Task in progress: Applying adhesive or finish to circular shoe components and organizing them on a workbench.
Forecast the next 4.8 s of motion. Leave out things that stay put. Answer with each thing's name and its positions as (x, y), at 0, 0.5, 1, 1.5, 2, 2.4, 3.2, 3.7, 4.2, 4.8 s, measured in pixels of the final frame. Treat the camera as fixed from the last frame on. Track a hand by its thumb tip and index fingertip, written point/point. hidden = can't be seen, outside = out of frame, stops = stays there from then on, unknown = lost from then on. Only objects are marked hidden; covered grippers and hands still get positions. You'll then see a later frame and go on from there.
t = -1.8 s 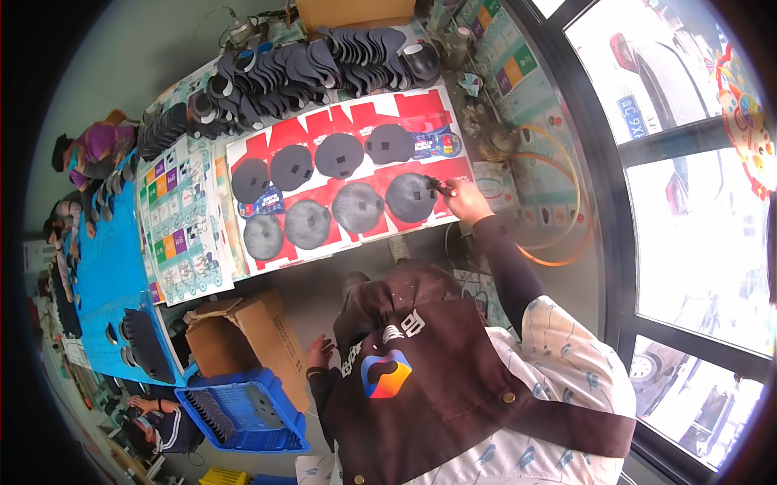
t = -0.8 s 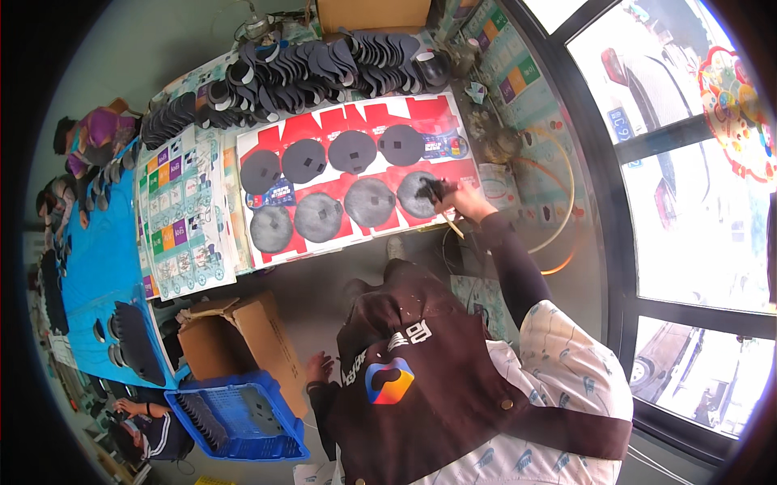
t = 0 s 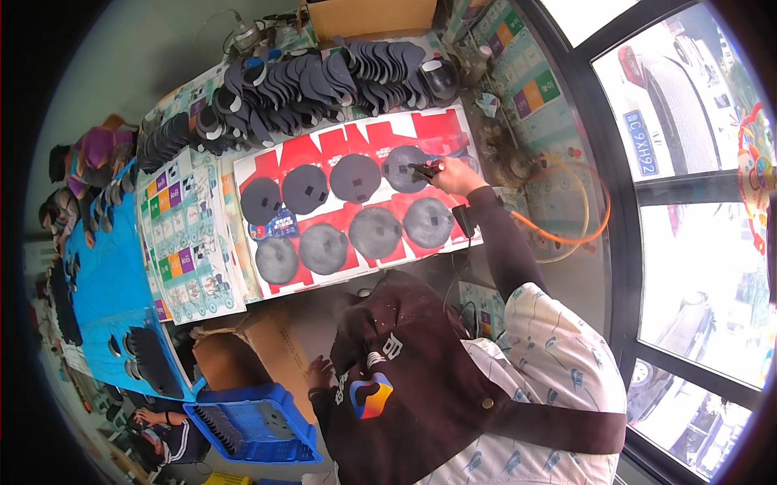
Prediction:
black spray gun with hoses: (426, 171) (441, 166) (439, 160) (443, 163) (395, 166) (365, 177) (383, 174) (380, 171) (376, 182) (358, 177)
right hand: (435, 177)/(435, 172) (450, 168)/(447, 167) (445, 171)/(444, 169) (453, 171)/(452, 171) (402, 181)/(398, 180) (373, 182)/(374, 178) (386, 175)/(394, 174) (383, 182)/(387, 182) (382, 185)/(386, 185) (365, 193)/(363, 194)

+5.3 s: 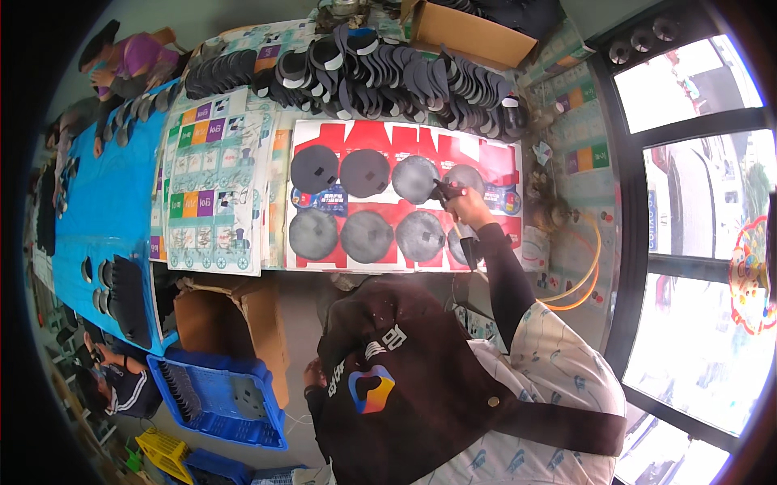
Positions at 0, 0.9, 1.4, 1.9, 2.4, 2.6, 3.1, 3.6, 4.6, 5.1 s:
black spray gun with hoses: (446, 192) (387, 164) (385, 166) (374, 170) (390, 163) (379, 165) (374, 175) (377, 174) (394, 158) (399, 157)
left hand: (314, 360)/(316, 356) (290, 360)/(295, 356) (311, 370)/(310, 363) (301, 366)/(305, 359) (308, 365)/(314, 361) (308, 363)/(312, 359) stops
right hand: (452, 200)/(452, 204) (391, 175)/(394, 171) (385, 176)/(385, 171) (383, 179)/(382, 176) (393, 169)/(390, 167) (388, 174)/(387, 170) (383, 183)/(385, 181) (384, 183)/(387, 181) (401, 170)/(401, 166) (405, 169)/(407, 172)

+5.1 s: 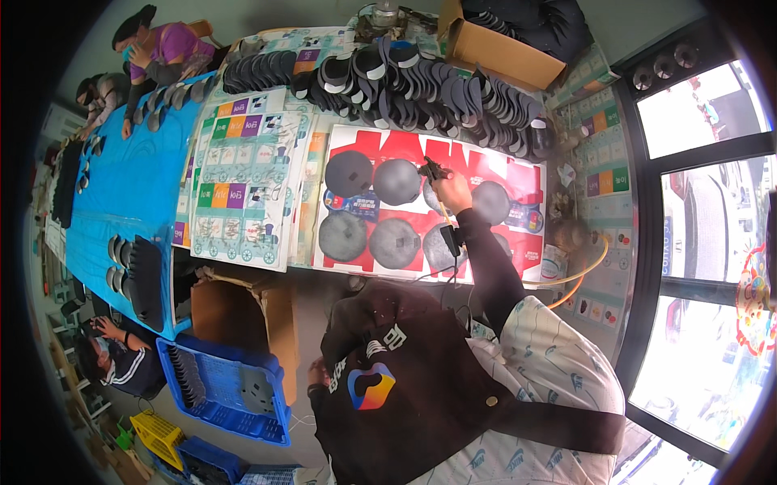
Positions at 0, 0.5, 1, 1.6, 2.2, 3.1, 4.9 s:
black spray gun with hoses: (432, 170) (403, 180) (416, 180) (426, 191) (364, 163) (368, 174) (382, 180)
left hand: (320, 359)/(323, 354) (320, 363)/(323, 359) (326, 363)/(330, 358) (327, 371)/(332, 366) (294, 348)/(297, 347) (304, 362)/(307, 360) (301, 358)/(305, 355)
right hand: (437, 182)/(439, 184) (413, 188)/(418, 190) (423, 191)/(426, 189) (431, 200)/(435, 202) (371, 177)/(375, 168) (384, 177)/(382, 173) (395, 194)/(396, 192)

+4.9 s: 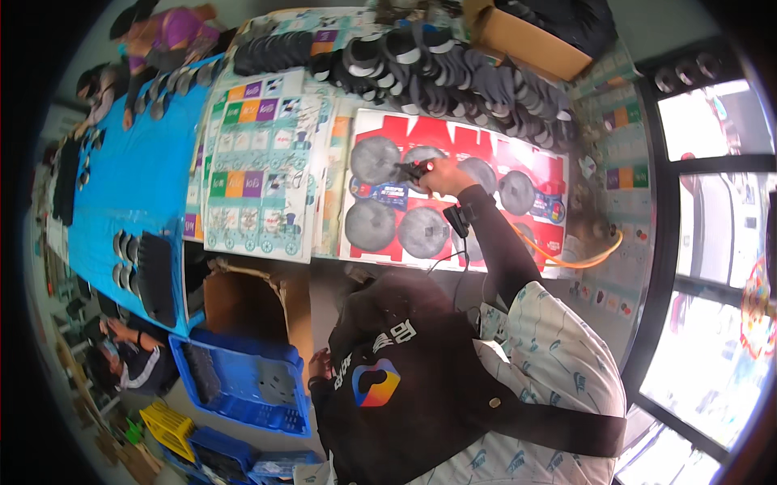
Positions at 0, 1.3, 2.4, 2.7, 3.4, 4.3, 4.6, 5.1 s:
black spray gun with hoses: (413, 171) (557, 256) stops
round gray shoe pad: (369, 226) (369, 226) (375, 233) (375, 233) hidden (198, 132) (237, 129) (231, 135)
round gray shoe pad: (422, 232) (422, 232) (418, 233) (416, 234) (413, 240) (233, 107) (291, 121) (295, 128)
left hand: (320, 352)/(323, 348) (362, 218)/(370, 201) (374, 210)/(374, 207) (374, 207)/(373, 206) (366, 236)/(365, 230) (184, 152)/(182, 145) (224, 138)/(222, 138) (216, 141)/(216, 138)
right hand: (423, 185)/(423, 182) (472, 241)/(470, 228) (443, 228)/(445, 227) (444, 228)/(444, 228) (436, 242)/(436, 243) (260, 104)/(260, 108) (315, 131)/(317, 134) (320, 146)/(323, 140)

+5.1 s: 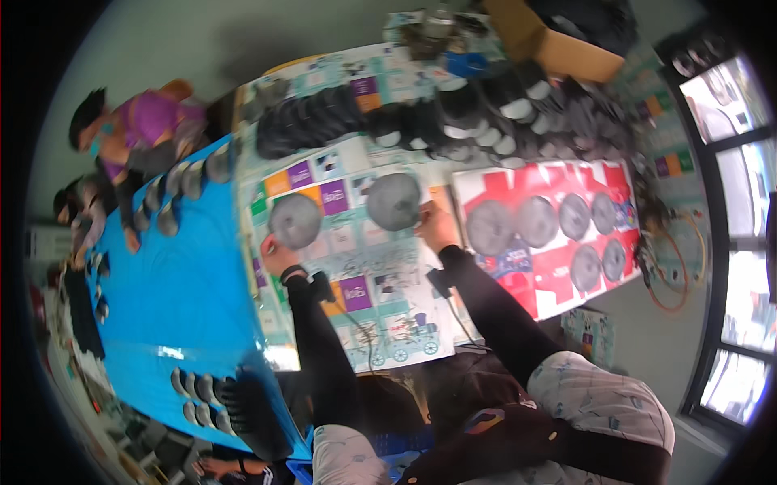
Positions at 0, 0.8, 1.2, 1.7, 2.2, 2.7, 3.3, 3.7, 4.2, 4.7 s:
round gray shoe pad: (295, 221) (295, 218) (295, 218) (304, 213) (294, 213) (286, 213) (350, 287) (364, 338) (375, 337) (390, 323)
left hand: (275, 232)/(274, 228) (280, 241)/(283, 240) (263, 238)/(272, 233) (259, 238)/(273, 231) (272, 230)/(271, 230) (270, 233)/(265, 226) (317, 284)/(319, 261) (344, 367)/(315, 330) (346, 373)/(322, 343) (336, 363)/(341, 349)
right hand: (424, 214)/(425, 205) (500, 267)/(499, 262) (500, 272)/(498, 270) (499, 276)/(496, 272) (492, 276)/(489, 273) (489, 277)/(486, 274) (410, 262)/(388, 284) (389, 291)/(367, 300) (406, 291)/(398, 299) (419, 284)/(413, 287)

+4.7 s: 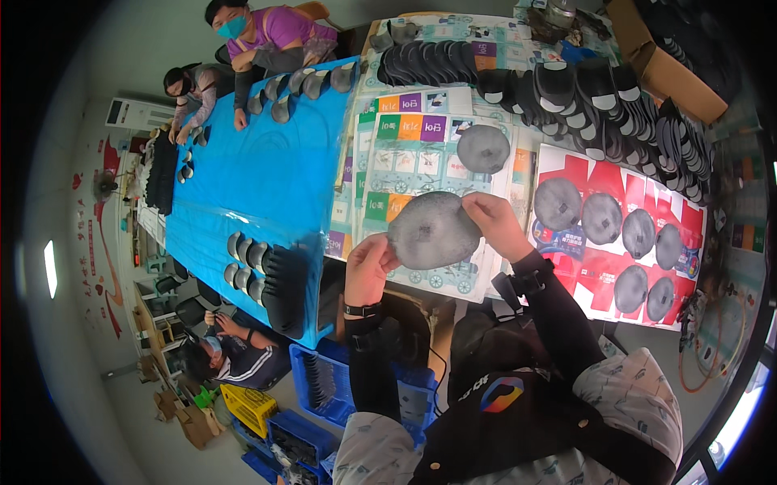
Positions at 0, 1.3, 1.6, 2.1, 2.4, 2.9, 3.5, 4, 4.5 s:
round gray shoe pad: (433, 230) (400, 141) (395, 142) (400, 135) stops
left hand: (376, 241)/(385, 234) (381, 150)/(379, 144) (375, 145)/(370, 136) (370, 134)/(373, 132) (373, 129)/(374, 133) (423, 213)/(499, 214) (543, 351)/(619, 358) (503, 474)/(582, 436) outside/(543, 425)
right hand: (467, 203)/(463, 207) (585, 246)/(576, 243) (585, 243)/(575, 240) (582, 246)/(573, 243) (575, 246)/(567, 244) (550, 255)/(554, 254) (612, 369)/(600, 362) (577, 465)/(574, 449) outside

